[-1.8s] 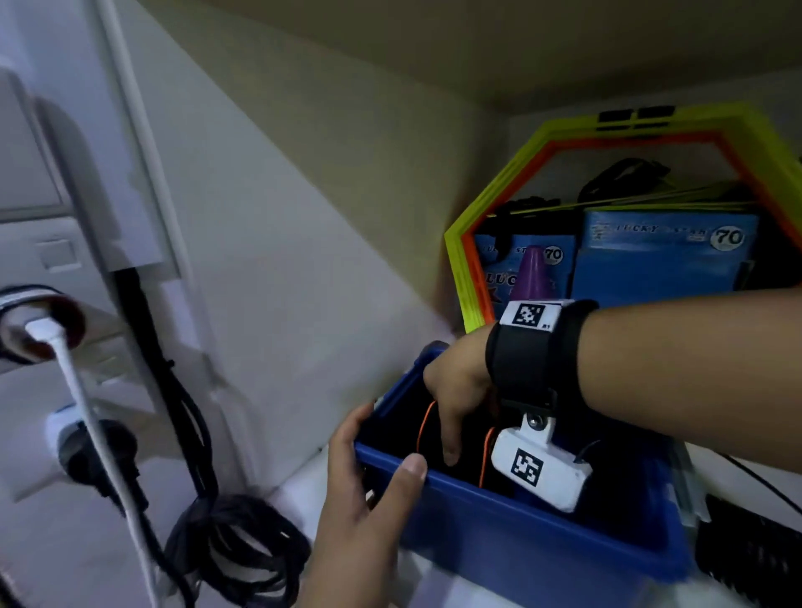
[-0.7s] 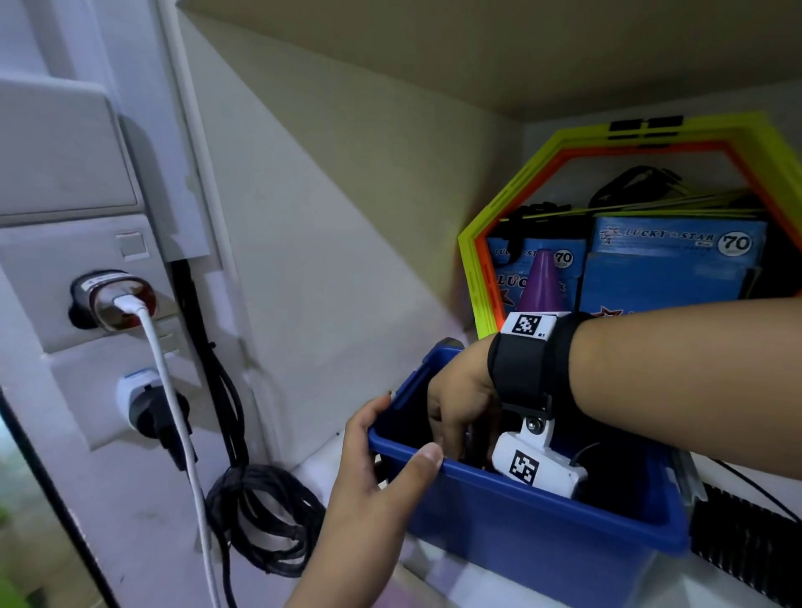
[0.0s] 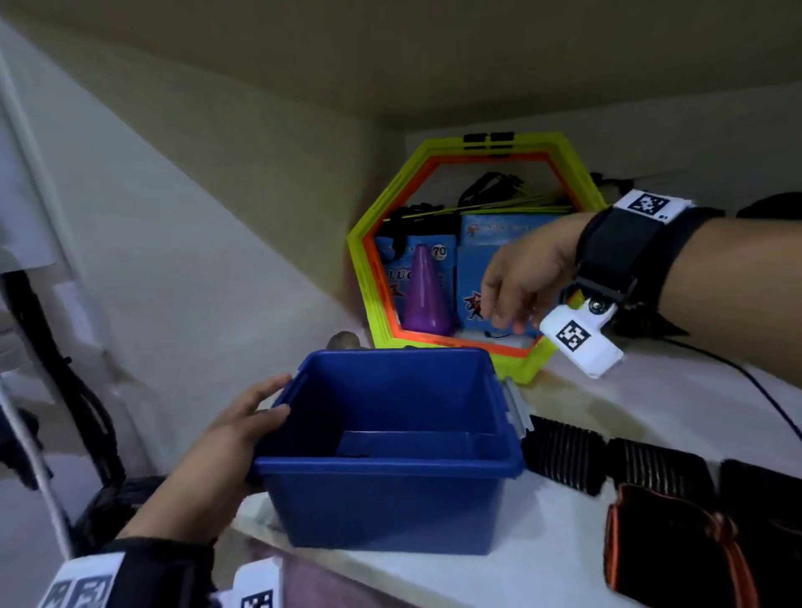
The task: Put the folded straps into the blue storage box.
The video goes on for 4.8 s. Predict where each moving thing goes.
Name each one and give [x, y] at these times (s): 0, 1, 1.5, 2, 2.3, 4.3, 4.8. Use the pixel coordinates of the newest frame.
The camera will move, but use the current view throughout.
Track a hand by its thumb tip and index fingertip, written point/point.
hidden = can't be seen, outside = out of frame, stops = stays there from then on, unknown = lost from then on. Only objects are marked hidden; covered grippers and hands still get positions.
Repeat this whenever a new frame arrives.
blue storage box: [391, 451] [383, 450] [388, 449] [404, 459] [408, 461] [366, 443] [369, 447]
black strap with white stripes: [564, 454] [551, 438] [501, 292] [359, 348] [349, 391] [354, 435] [354, 435]
black strap with white stripes: [660, 471] [660, 471] [660, 471] [660, 471] [660, 471] [660, 471] [645, 464]
left hand: [287, 411]/[301, 378] [285, 407]/[298, 377] [284, 407]/[298, 376] [285, 410]/[297, 376] [286, 407]/[296, 372] [265, 408]/[274, 376] unknown
right hand: [506, 325]/[494, 320] [558, 453]/[558, 438] [506, 298]/[503, 291] [366, 350]/[375, 339] [342, 399]/[355, 369] [545, 352]/[580, 352] [658, 474]/[624, 435]

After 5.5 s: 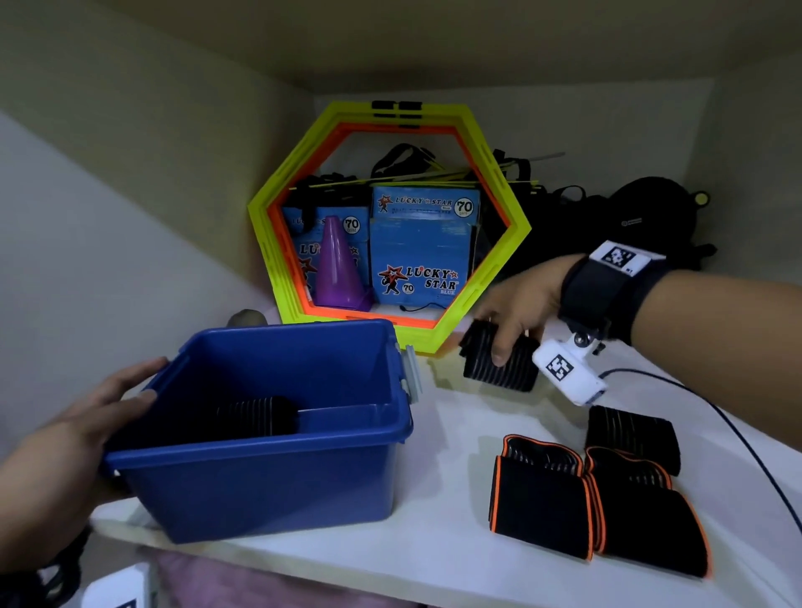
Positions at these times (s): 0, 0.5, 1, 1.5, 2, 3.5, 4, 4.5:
blue storage box: [266, 432] [287, 434] [297, 437] [297, 436] [295, 438] hidden hidden [292, 430]
black strap with white stripes: [499, 356] [335, 335] [344, 415] [338, 421] [329, 417] [338, 409] stops
black strap with white stripes: [634, 438] [634, 438] hidden hidden hidden hidden hidden [440, 282]
right hand: [502, 366]/[489, 353] [324, 328]/[318, 317] [315, 389]/[316, 374] [311, 409]/[307, 382] [295, 390]/[298, 376] unknown

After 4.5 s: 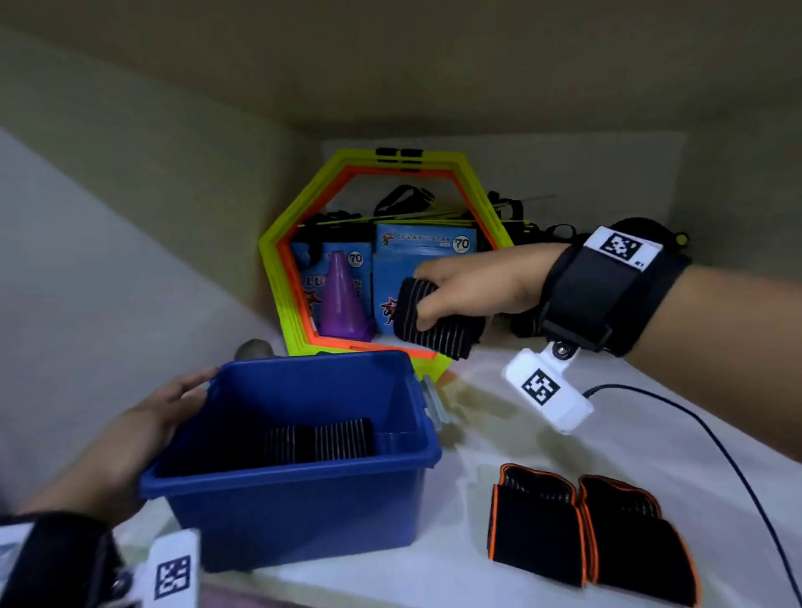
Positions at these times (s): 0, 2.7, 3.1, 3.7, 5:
blue storage box: [296, 458] hidden hidden [297, 456] [330, 471]
black strap with orange edges: [637, 542] hidden [620, 514] [462, 353] [260, 439]

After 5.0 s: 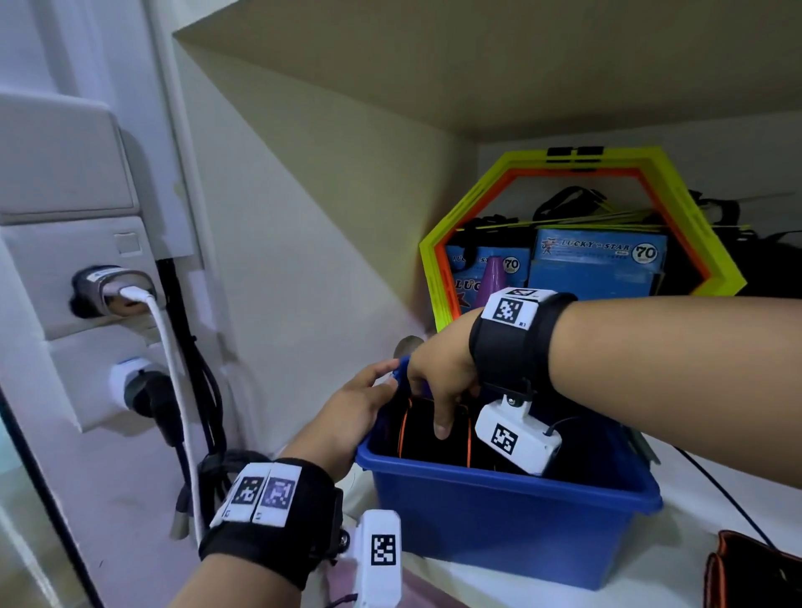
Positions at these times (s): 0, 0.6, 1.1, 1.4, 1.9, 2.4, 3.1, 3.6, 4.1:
blue storage box: [504, 483] [478, 463] [454, 454] [441, 446] [447, 451] [468, 460] [492, 478] stops
black strap with orange edges: [756, 573] [756, 573] outside outside [762, 567] [701, 349] [509, 425] [502, 430] [498, 437]
left hand: [390, 387]/[402, 367] [395, 385]/[411, 368] [384, 382]/[402, 369] [366, 378]/[385, 358] [379, 378]/[397, 364] [396, 382]/[411, 364] [393, 384]/[408, 365] stops
right hand: [438, 436]/[432, 403] [634, 392]/[617, 363] outside outside outside/[756, 571] [709, 384]/[697, 359] [530, 443]/[527, 411] [510, 439]/[516, 415] [501, 450]/[506, 421]

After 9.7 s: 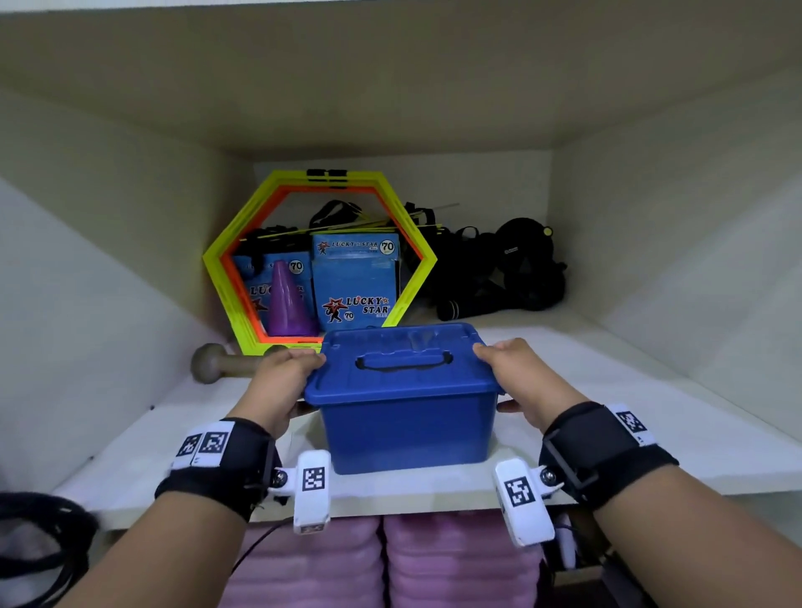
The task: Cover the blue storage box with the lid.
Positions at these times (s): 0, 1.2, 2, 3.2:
left hand: [324, 355]/[323, 351] [328, 368]/[317, 353] [328, 368]/[312, 350] [337, 367]/[329, 361]
right hand: [473, 342]/[480, 355] [491, 364]/[488, 362] [485, 365]/[483, 363] [484, 365]/[481, 368]

